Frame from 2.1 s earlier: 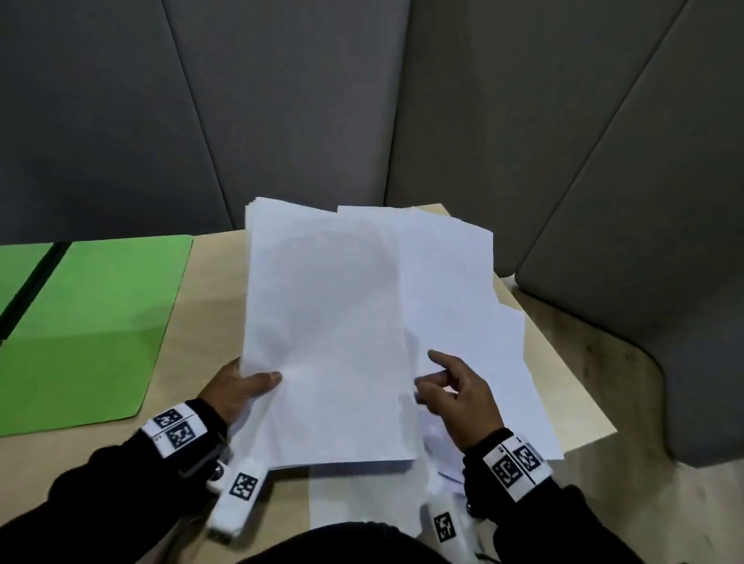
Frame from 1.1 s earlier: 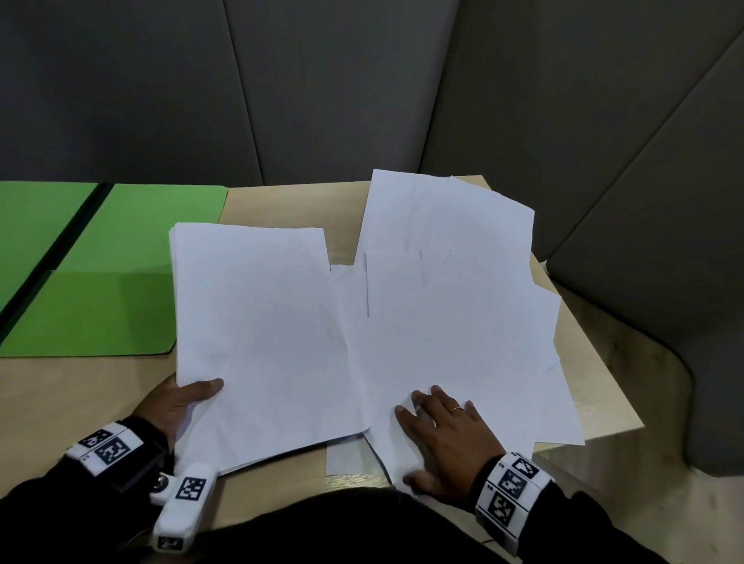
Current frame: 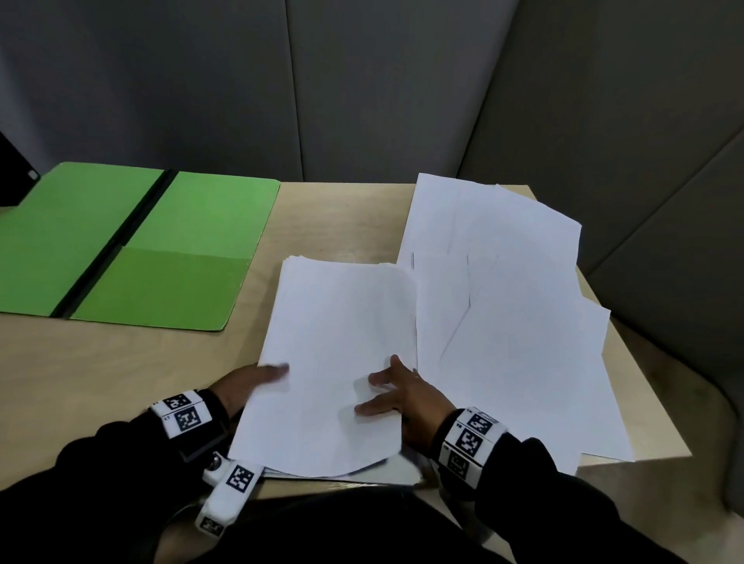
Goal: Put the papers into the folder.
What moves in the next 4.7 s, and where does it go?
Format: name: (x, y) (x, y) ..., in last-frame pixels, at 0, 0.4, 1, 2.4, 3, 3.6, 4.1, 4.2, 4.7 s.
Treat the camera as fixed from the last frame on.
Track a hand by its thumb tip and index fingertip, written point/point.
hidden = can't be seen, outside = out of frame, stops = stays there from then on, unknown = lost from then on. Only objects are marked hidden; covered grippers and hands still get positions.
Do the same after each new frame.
stack of white papers: (334, 366) (337, 368) (335, 369) (322, 357) (362, 348) (357, 356) (348, 358) (342, 345) (313, 335)
loose white sheets: (511, 355) (511, 355) (512, 353) (388, 348) (382, 350) (362, 355) hidden hidden hidden
white paper sheet: hidden hidden hidden (458, 367) (458, 367) (458, 367) (458, 367) (458, 367) (476, 359)
left hand: (294, 367)/(306, 373) (278, 385)/(291, 376) (272, 388)/(285, 381) (309, 380)/(310, 362) (303, 383)/(312, 348) (312, 359)/(299, 337) (306, 379)/(296, 340) (293, 375)/(286, 334) (262, 372)/(263, 332)
right hand: (377, 415)/(351, 416) (451, 421)/(466, 358) (475, 444)/(470, 383) (344, 449)/(344, 402) (446, 348)/(450, 346) (402, 354)/(427, 347) (422, 374)/(440, 350) (437, 431)/(449, 363) (501, 538)/(471, 439)

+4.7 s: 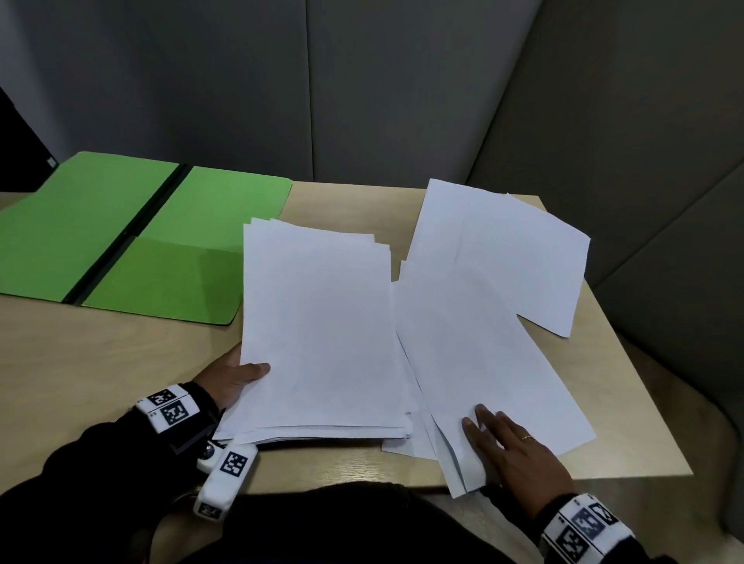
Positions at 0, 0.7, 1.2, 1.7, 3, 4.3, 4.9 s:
stack of white papers: (320, 334) (332, 350) (337, 346) (327, 342) (341, 332) (350, 334) (331, 352)
few overlapping white sheets: (502, 250) (502, 250) (502, 250) (502, 250) (502, 250) (505, 232) (396, 264)
white paper sheet: (488, 366) (506, 326) (330, 325) hidden hidden hidden hidden
white paper sheet: hidden (461, 396) (461, 396) (477, 354) (343, 319) hidden hidden
left hand: (268, 368)/(270, 329) (284, 378)/(281, 340) (287, 338)/(313, 358) (271, 373)/(272, 330) (296, 339)/(296, 334) (297, 352)/(296, 330) (294, 333)/(290, 334)
right hand: (499, 547)/(472, 446) (485, 373)/(463, 355) (323, 404)/(328, 389) (435, 467)/(450, 378) (347, 407)/(339, 373) (475, 272)/(477, 247) (398, 320)/(380, 298)

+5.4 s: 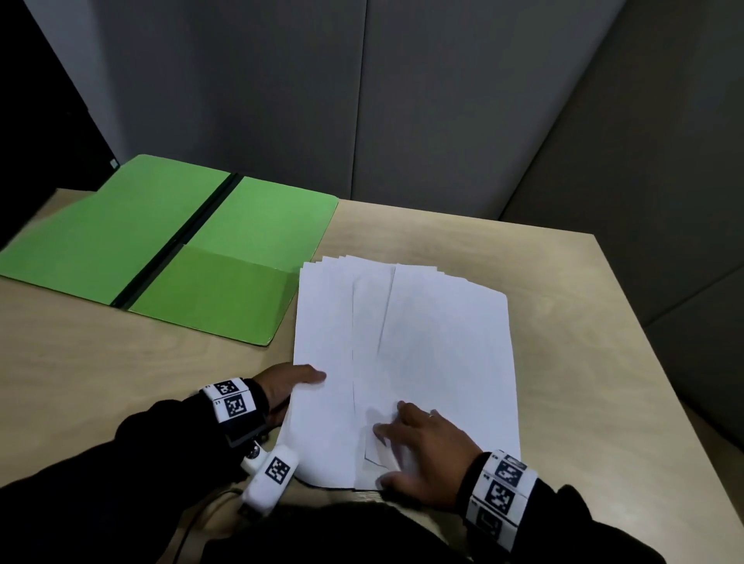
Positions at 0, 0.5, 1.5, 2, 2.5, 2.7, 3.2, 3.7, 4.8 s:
stack of white papers: (401, 372) (397, 372) (429, 352) (379, 313) (282, 267) (247, 258) (246, 257) (265, 268) (279, 291)
green folder: (181, 240) (181, 240) (181, 240) (181, 240) (181, 240) (167, 235) (184, 252) (213, 264) (219, 265)
few overlapping white sheets: (432, 366) (420, 380) hidden hidden hidden hidden hidden hidden hidden
left hand: (328, 372)/(337, 377) (347, 364)/(348, 365) (361, 372)/(360, 344) (281, 308)/(272, 318) (110, 226)/(102, 226) (97, 218)/(79, 213) (97, 237)/(41, 209) (100, 244)/(55, 227) (121, 239)/(76, 244)
right hand: (381, 478)/(374, 427) (441, 419)/(470, 367) (464, 397)/(454, 382) unknown

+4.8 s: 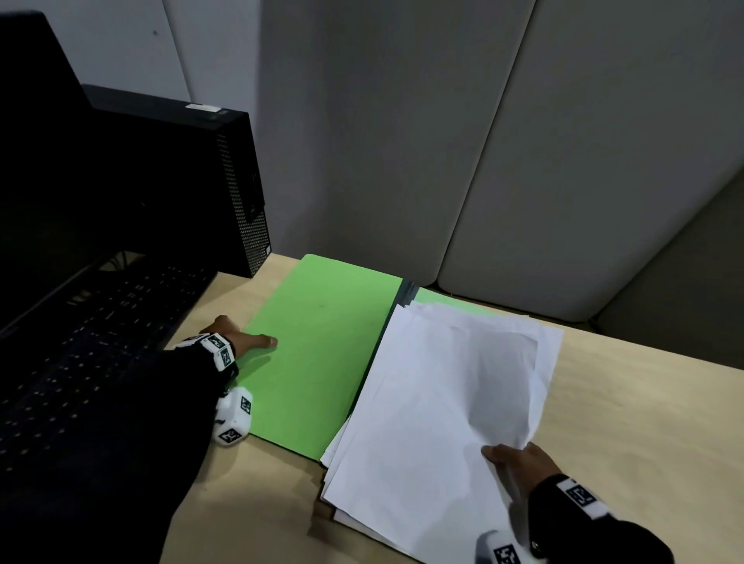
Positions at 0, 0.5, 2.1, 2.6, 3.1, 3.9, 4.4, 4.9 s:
stack of white papers: (442, 424) (440, 428) hidden hidden hidden hidden outside outside
green folder: (355, 366) (353, 365) hidden hidden hidden outside stops

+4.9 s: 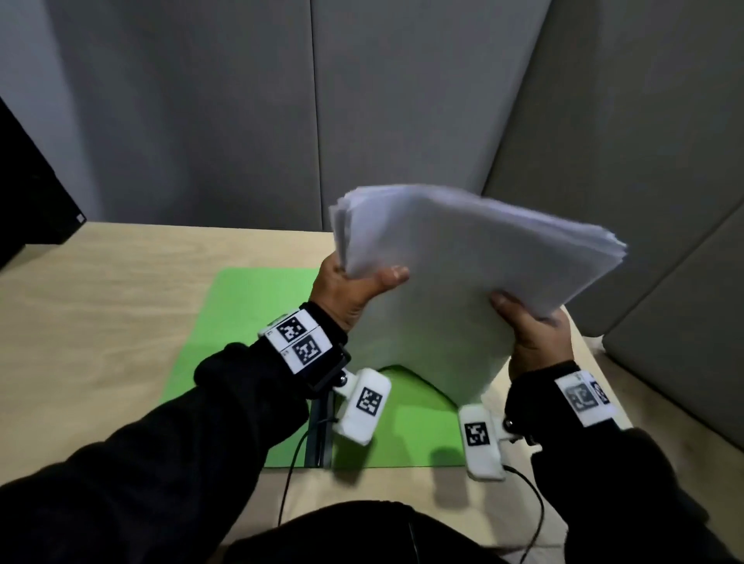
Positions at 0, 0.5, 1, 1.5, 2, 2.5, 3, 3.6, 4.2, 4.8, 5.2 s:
stack of white papers: (448, 285) (453, 303) (459, 266) (454, 296) (451, 296) (455, 314) (420, 333) (476, 338) (478, 368) (476, 366) (497, 342)
left hand: (411, 277)/(393, 260) (377, 248)/(343, 159) (398, 257)/(388, 264) (401, 274)/(393, 256) (406, 304)/(402, 295) (397, 317)/(395, 293) (376, 273)/(377, 267) (360, 331)/(354, 304) (373, 311)/(374, 296) (370, 312)/(369, 289) (423, 310)/(428, 293)
right hand: (486, 296)/(495, 289) (536, 262)/(627, 193) (490, 280)/(497, 277) (499, 288)/(508, 284) (487, 325)/(498, 304) (473, 360)/(477, 350) (508, 351)/(515, 356) (563, 362)/(567, 351) (584, 368)/(599, 356) (576, 370)/(581, 362) (548, 335)/(566, 328)

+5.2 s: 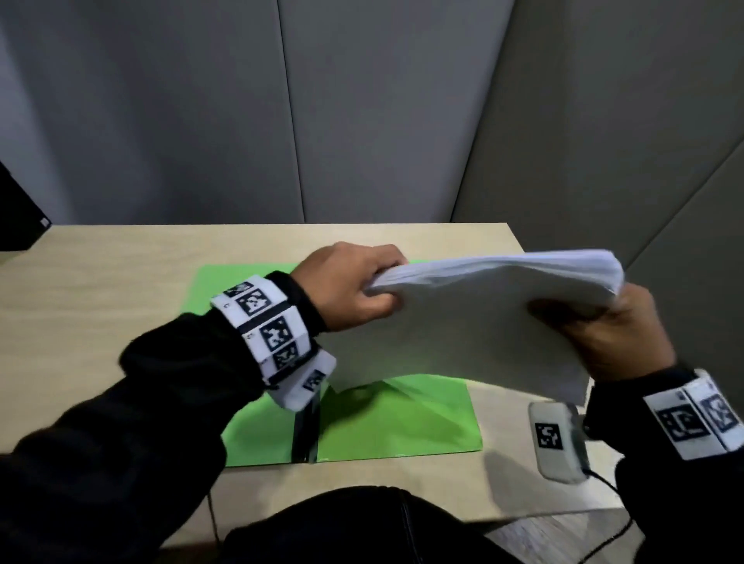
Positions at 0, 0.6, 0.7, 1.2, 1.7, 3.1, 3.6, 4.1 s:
stack of white papers: (471, 320) (449, 277) (450, 254) (441, 268) (427, 295) (426, 277) (427, 283) (387, 333)
left hand: (397, 293)/(402, 276) (352, 239)/(365, 245) (345, 232)/(364, 226) (356, 245)/(359, 213) (344, 233)/(325, 157) (361, 279)/(366, 257) (382, 336)/(367, 319) (348, 347)/(339, 340)
right hand: (521, 310)/(535, 301) (495, 277)/(508, 268) (498, 267)/(505, 265) (485, 272)/(497, 264) (501, 245)/(521, 214) (472, 286)/(479, 280) (432, 360)/(442, 350) (431, 363)/(429, 354)

